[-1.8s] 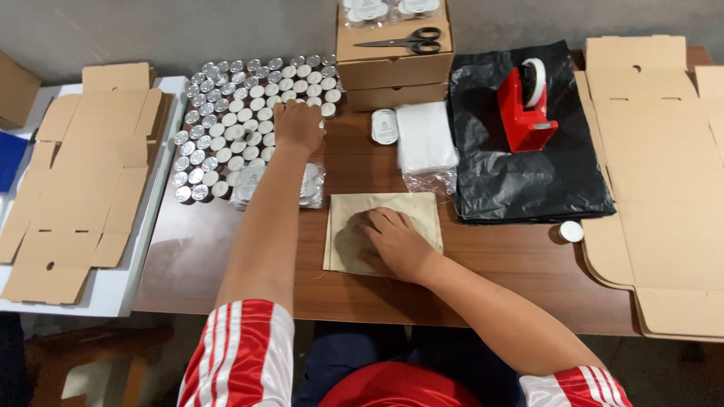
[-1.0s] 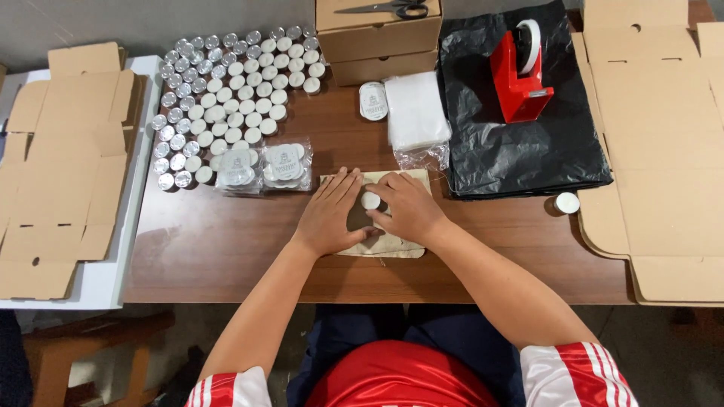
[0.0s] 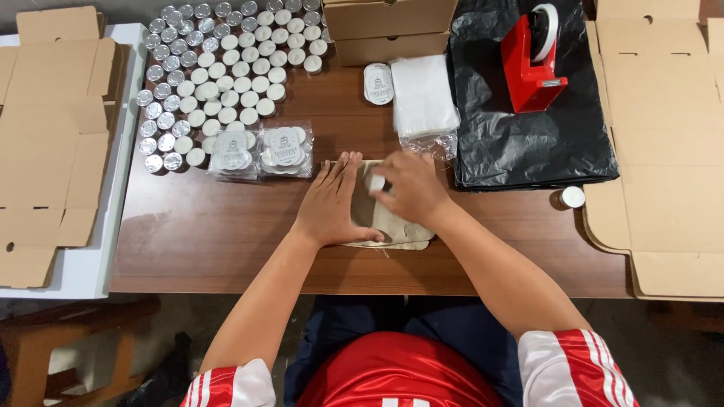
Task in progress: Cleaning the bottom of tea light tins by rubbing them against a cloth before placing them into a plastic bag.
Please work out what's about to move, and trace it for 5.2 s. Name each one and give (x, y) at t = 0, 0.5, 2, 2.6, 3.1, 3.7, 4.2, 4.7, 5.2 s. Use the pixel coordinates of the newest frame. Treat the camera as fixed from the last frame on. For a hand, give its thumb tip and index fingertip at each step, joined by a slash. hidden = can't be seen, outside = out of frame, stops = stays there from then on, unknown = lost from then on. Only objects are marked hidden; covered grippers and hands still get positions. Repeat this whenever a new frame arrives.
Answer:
white tea light in a metal tin: (376, 182) (378, 179) (371, 213) (377, 193) (383, 184) (375, 199) (376, 199) (377, 200) (375, 206)
left hand: (382, 245)/(358, 157) (380, 247)/(357, 158) (374, 241)/(360, 161) (381, 246)/(360, 162) (381, 248)/(359, 163) (359, 300)/(385, 333) unknown
right hand: (372, 192)/(371, 173) (374, 193)/(375, 171) (369, 226)/(365, 205) (375, 203)/(372, 182) (378, 194)/(380, 174) (370, 212)/(370, 193) (372, 213)/(373, 190) (373, 213)/(373, 190) (373, 217)/(370, 198)

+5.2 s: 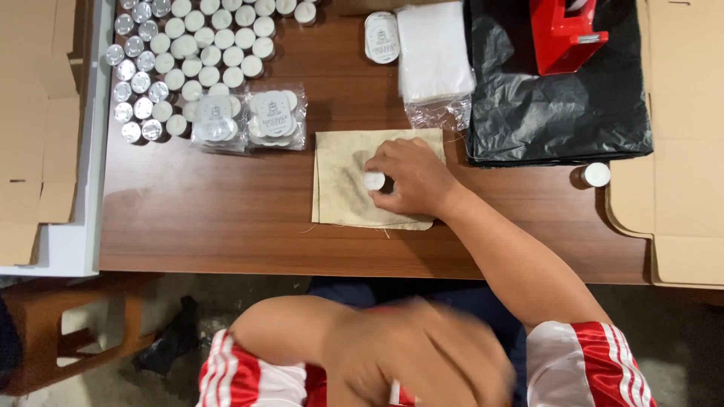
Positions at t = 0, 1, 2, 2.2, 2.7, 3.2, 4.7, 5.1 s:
white tea light in a metal tin: (374, 180) (374, 159) (360, 190) (379, 156) (380, 153) (360, 162) (361, 172) (357, 174)
right hand: (372, 191)/(369, 170) (369, 173)/(368, 152) (363, 193)/(357, 173) (372, 170)/(373, 147) (375, 168)/(372, 144) (361, 176)/(360, 150) (357, 179)/(360, 165) (353, 187)/(360, 164)

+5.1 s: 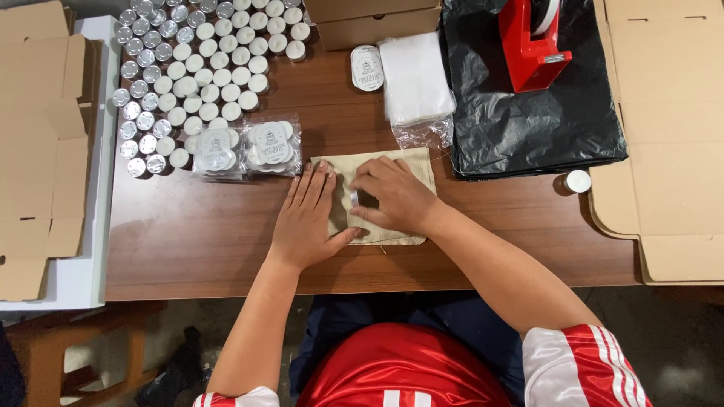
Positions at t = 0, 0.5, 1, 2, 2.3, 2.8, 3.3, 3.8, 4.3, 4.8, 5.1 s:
white tea light in a metal tin: (354, 198) (355, 191) (357, 186) (358, 188) (358, 187) (365, 183) (370, 217) (457, 214) (540, 189) (558, 183) (559, 183)
right hand: (351, 210)/(356, 188) (349, 208)/(355, 182) (352, 194)/(356, 177) (354, 197)/(360, 185) (353, 205)/(358, 175) (359, 185)/(358, 173) (364, 231)/(362, 207) (468, 238)/(441, 194) (528, 197)/(541, 175) (552, 194)/(562, 184) (561, 196)/(572, 185)

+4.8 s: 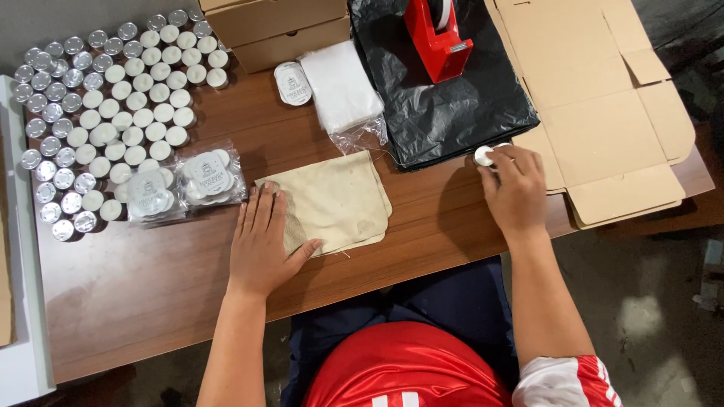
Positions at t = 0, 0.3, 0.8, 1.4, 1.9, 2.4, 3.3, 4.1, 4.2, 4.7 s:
white tea light in a metal tin: (216, 78) (216, 78) (216, 78) (216, 78) (246, 97) (280, 119) (327, 210) (329, 193) (324, 215) (330, 195)
left hand: (321, 243)/(281, 194) (322, 245)/(282, 195) (321, 243)/(279, 194) (245, 135)/(239, 124) (233, 96)/(226, 93) (279, 125)/(276, 127) (335, 244)/(303, 187) stops
right hand: (481, 167)/(487, 156) (489, 168)/(495, 156) (356, 250)/(355, 214) (358, 247)/(352, 214) (360, 246)/(353, 218) (357, 249)/(352, 218) (329, 227)/(318, 201) (327, 214)/(322, 187) (325, 227)/(317, 204) (329, 207)/(322, 186)

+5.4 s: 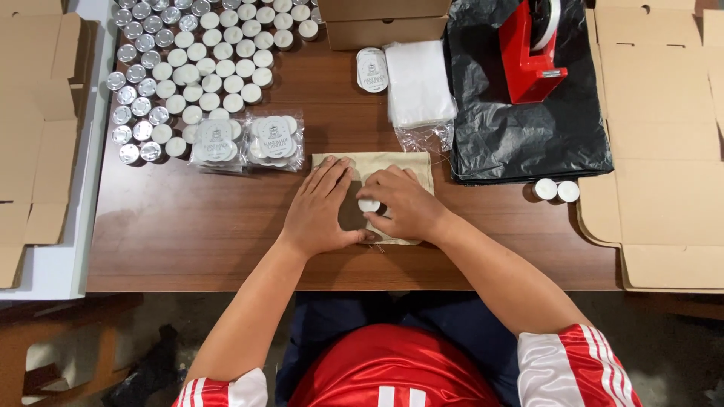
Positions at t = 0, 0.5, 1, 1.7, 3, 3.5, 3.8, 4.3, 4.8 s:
white tea light in a metal tin: (369, 203) (369, 202) (370, 201) (372, 186) (370, 189) (379, 201) (378, 192) (373, 210) (383, 185)
right hand: (366, 212)/(358, 194) (362, 212)/(361, 192) (364, 211)/(358, 191) (367, 196)/(366, 178) (363, 202)/(358, 183) (375, 210)/(370, 192) (371, 203)/(367, 183) (371, 218)/(364, 197) (373, 198)/(372, 180)

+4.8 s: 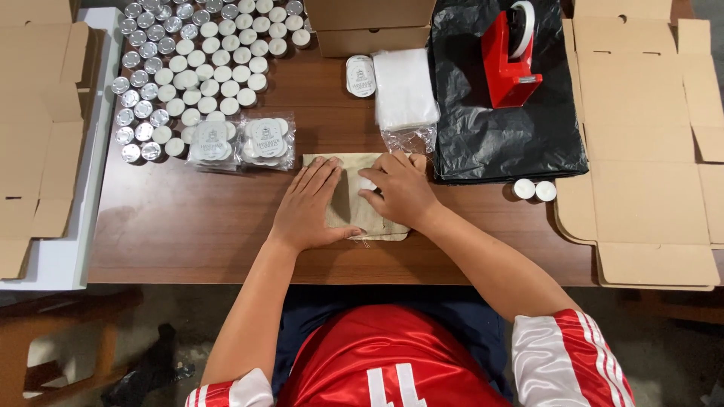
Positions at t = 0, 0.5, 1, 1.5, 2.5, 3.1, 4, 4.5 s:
white tea light in a metal tin: (368, 183) (358, 202) (356, 207) (369, 184) (364, 190) (363, 187) stops
right hand: (359, 196)/(359, 179) (352, 207)/(352, 190) (355, 215)/(351, 197) (365, 196)/(361, 179) (361, 201)/(358, 181) (360, 199)/(363, 180) (361, 197)/(364, 171) (360, 192)/(364, 173)

